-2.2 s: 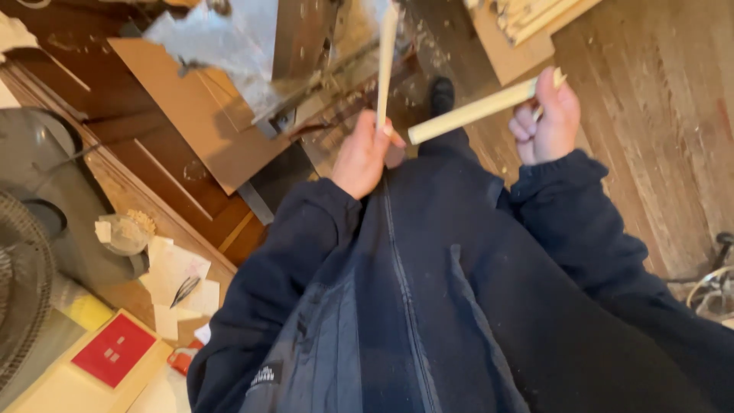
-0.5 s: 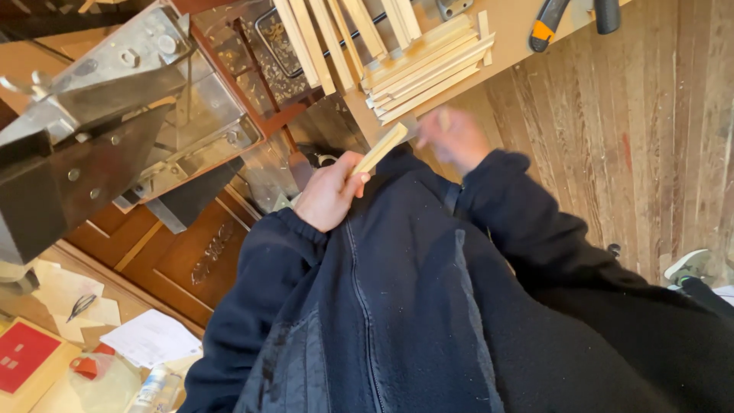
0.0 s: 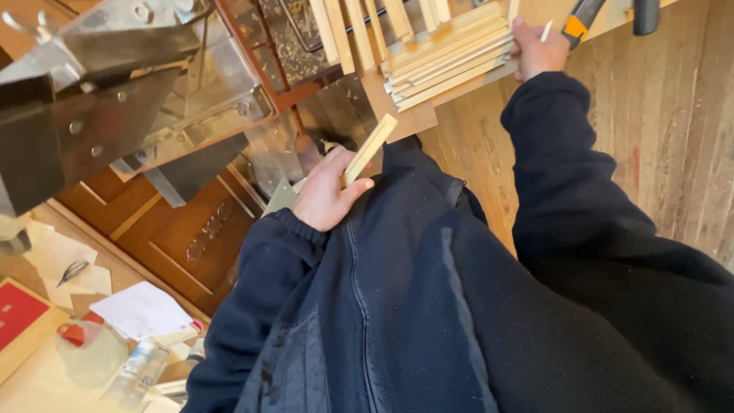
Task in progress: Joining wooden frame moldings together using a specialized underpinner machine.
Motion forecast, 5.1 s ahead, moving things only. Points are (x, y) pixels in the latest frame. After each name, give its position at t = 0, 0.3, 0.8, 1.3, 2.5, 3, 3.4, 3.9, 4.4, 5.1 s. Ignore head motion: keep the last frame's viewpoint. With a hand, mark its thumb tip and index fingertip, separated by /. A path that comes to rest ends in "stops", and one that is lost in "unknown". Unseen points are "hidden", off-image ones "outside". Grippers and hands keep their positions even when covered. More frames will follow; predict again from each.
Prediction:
pale wooden molding strip: (367, 153) (343, 139) (316, 136) (256, 195) (197, 228) (187, 231) (194, 232) (192, 234) (186, 227) (175, 237)
pale wooden molding strip: (450, 85) (485, 59) (381, 169) (217, 226) (202, 236) (189, 246) (189, 244) (183, 246) (174, 242) hidden
small white marking stick: (546, 31) (585, 24) (453, 110) (278, 190) (246, 235) (239, 238) (244, 237) (239, 240) (231, 238) (188, 233)
left hand: (366, 180)/(362, 163) (344, 171)/(338, 148) (317, 168)/(323, 154) (247, 217)/(251, 202) (160, 230)/(141, 211) (149, 235)/(133, 216) (147, 235)/(137, 217) (146, 234)/(138, 219) (147, 229)/(137, 216) (181, 223)/(188, 201)
right hand: (520, 19)/(519, 35) (562, 17)/(551, 20) (414, 97)/(416, 88) (247, 178)/(252, 176) (231, 241)/(246, 235) (222, 245)/(235, 235) (227, 245)/(241, 236) (223, 247)/(238, 240) (220, 243)/(236, 237) (189, 223)/(189, 218)

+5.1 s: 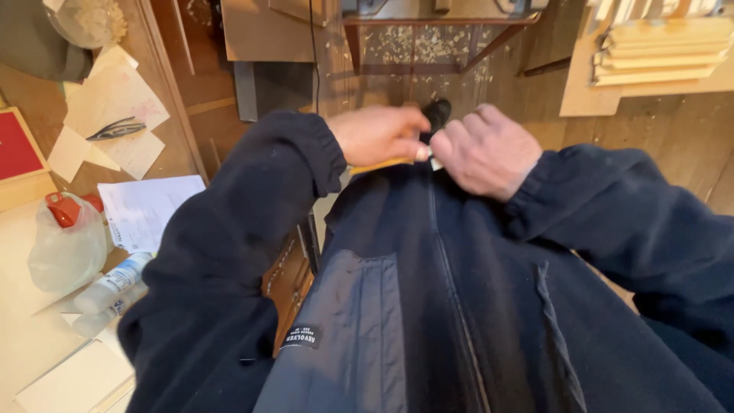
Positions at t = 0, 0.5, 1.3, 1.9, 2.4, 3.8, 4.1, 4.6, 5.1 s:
pale wooden molding strip: (396, 162) (414, 138) outside outside outside outside outside outside outside
small white marking stick: (435, 163) (425, 146) (400, 38) hidden hidden hidden hidden hidden hidden
left hand: (424, 149)/(423, 131) (410, 147)/(411, 144) outside outside outside outside stops
right hand: (450, 152)/(456, 147) (438, 134)/(437, 123) (415, 42)/(409, 27) outside (341, 19)/outside (381, 14)/outside (352, 29)/outside (344, 35)/outside (349, 40)/outside

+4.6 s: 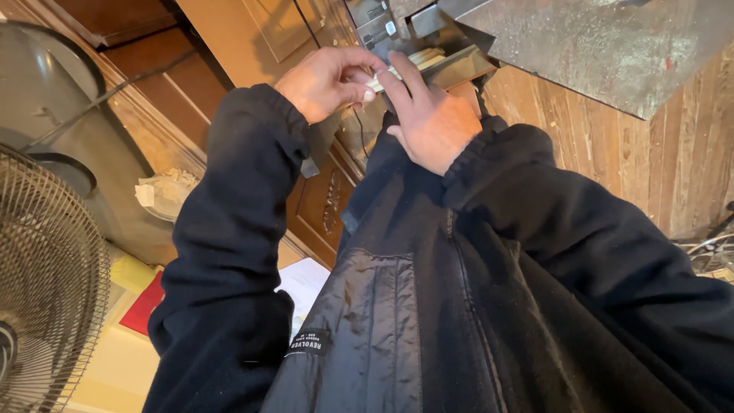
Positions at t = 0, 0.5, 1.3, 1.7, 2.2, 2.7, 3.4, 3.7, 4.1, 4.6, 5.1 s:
pale wooden molding strip: (397, 71) (391, 74) hidden hidden (372, 50) (375, 52) (378, 49) (380, 48) (380, 46) (383, 45) (376, 42)
pale wooden molding strip: (400, 77) (395, 79) hidden hidden hidden (378, 57) (382, 55) (383, 55) (383, 52) (386, 51) (378, 48)
left hand: (368, 92)/(382, 74) (367, 94)/(381, 77) (322, 139)/(317, 131) (324, 140)/(320, 130) (343, 50)/(339, 28) (346, 72)/(355, 57) (364, 65)/(378, 45) (367, 63)/(382, 45) (365, 61)/(379, 43) (357, 63)/(368, 48) (355, 60)/(366, 45)
right hand: (392, 135)/(386, 70) (396, 132)/(384, 68) (407, 66)/(409, 43) (405, 56)/(403, 30) (413, 89)/(395, 25) (409, 96)/(393, 34) (411, 86)/(401, 29) (413, 82)/(403, 29) (413, 79)/(404, 25) (419, 74)/(408, 23) (414, 70)/(404, 18)

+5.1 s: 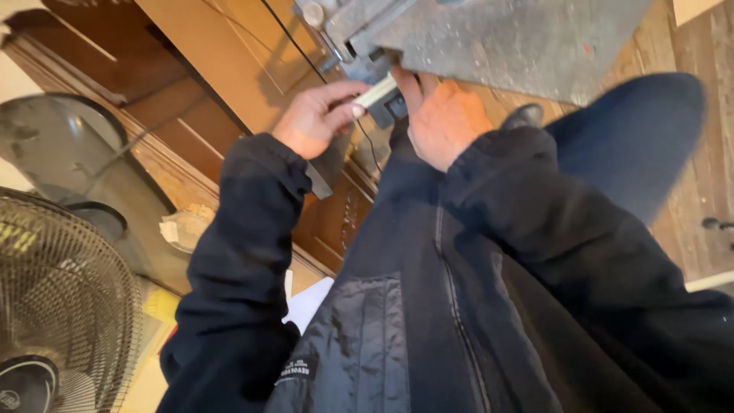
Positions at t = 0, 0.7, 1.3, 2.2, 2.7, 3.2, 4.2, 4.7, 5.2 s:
pale wooden molding strip: (377, 89) (381, 94) (382, 96) (380, 95) (383, 90) (287, 148) (495, 151) (580, 113) (583, 97)
pale wooden molding strip: (381, 95) (385, 99) (385, 102) (383, 100) (387, 94) hidden hidden outside hidden
small white marking stick: hidden hidden hidden hidden hidden hidden (505, 164) outside outside
left hand: (359, 109)/(369, 93) (360, 111)/(368, 95) (355, 115)/(366, 95) (353, 115)/(366, 96) (359, 111)/(370, 93) (275, 188)/(294, 171) (465, 206)/(474, 179) (547, 172)/(553, 157) (564, 157)/(566, 144)
right hand: (419, 112)/(403, 64) (422, 123)/(406, 68) (425, 123)/(406, 71) (428, 122)/(407, 68) (425, 117)/(408, 72) (425, 117)/(407, 78) (487, 176)/(480, 171) outside outside

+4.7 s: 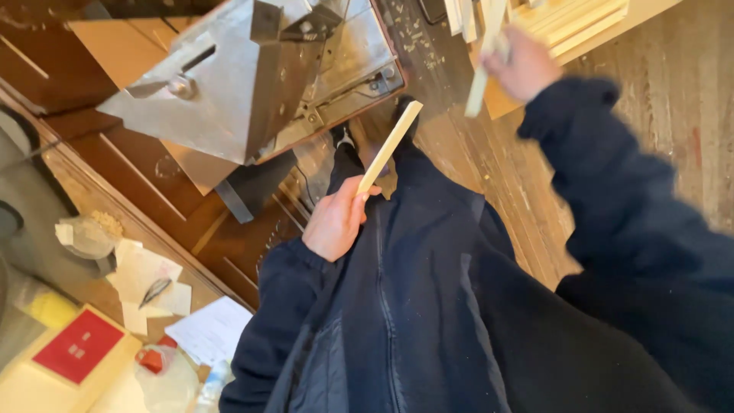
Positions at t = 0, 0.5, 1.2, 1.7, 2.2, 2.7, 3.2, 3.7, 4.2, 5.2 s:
pale wooden molding strip: (388, 149) (391, 137) (406, 141) (412, 142) (413, 144) (415, 144) (434, 130) (422, 171) (371, 180) (347, 170)
pale wooden molding strip: hidden hidden hidden hidden (578, 45) (519, 66) (450, 129) (426, 177) (366, 192) (343, 182)
small white marking stick: (502, 48) (536, 43) (577, 37) (587, 36) (604, 51) (568, 84) (478, 124) (448, 172) (401, 183) (375, 185)
left hand: (365, 196)/(373, 185) (376, 184)/(383, 174) (391, 183)/(394, 172) (394, 186)/(398, 176) (396, 186)/(400, 177) (389, 177)/(390, 164) (401, 170)/(404, 154) (396, 185)/(403, 176) (340, 173)/(325, 159) (319, 171)/(311, 165)
right hand: (482, 58)/(495, 48) outside (551, 35)/(554, 53) (563, 35)/(561, 45) (583, 42)/(581, 50) (537, 85)/(529, 72) (452, 127)/(443, 123) (448, 168)/(450, 149) (381, 195)/(385, 192) (368, 198)/(387, 171)

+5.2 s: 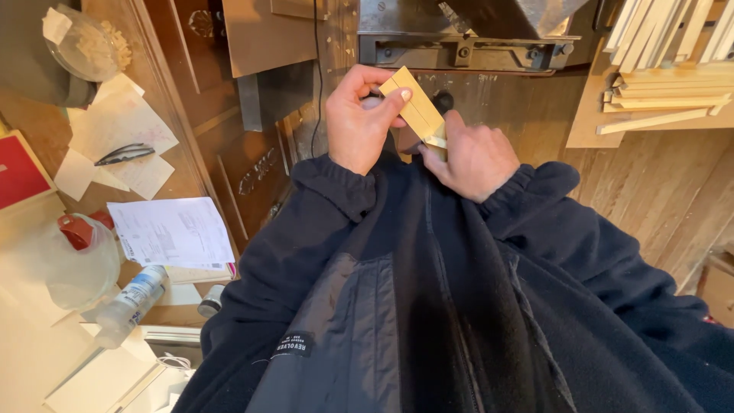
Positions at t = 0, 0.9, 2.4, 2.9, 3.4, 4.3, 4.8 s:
pale wooden molding strip: (425, 108) (363, 139) outside hidden hidden (393, 21) (396, 15)
pale wooden molding strip: (413, 118) (365, 147) (347, 4) hidden hidden (403, 0) hidden
small white marking stick: (436, 141) (393, 150) (365, 21) hidden hidden hidden hidden
left hand: (405, 89)/(398, 78) (362, 111)/(363, 122) (317, 17)/outside (311, 14)/outside (338, 21)/(334, 21) outside (391, 21)/(395, 9)
right hand: (422, 150)/(455, 133) (405, 140)/(417, 131) (382, 33)/outside (399, 30)/(396, 22) unknown

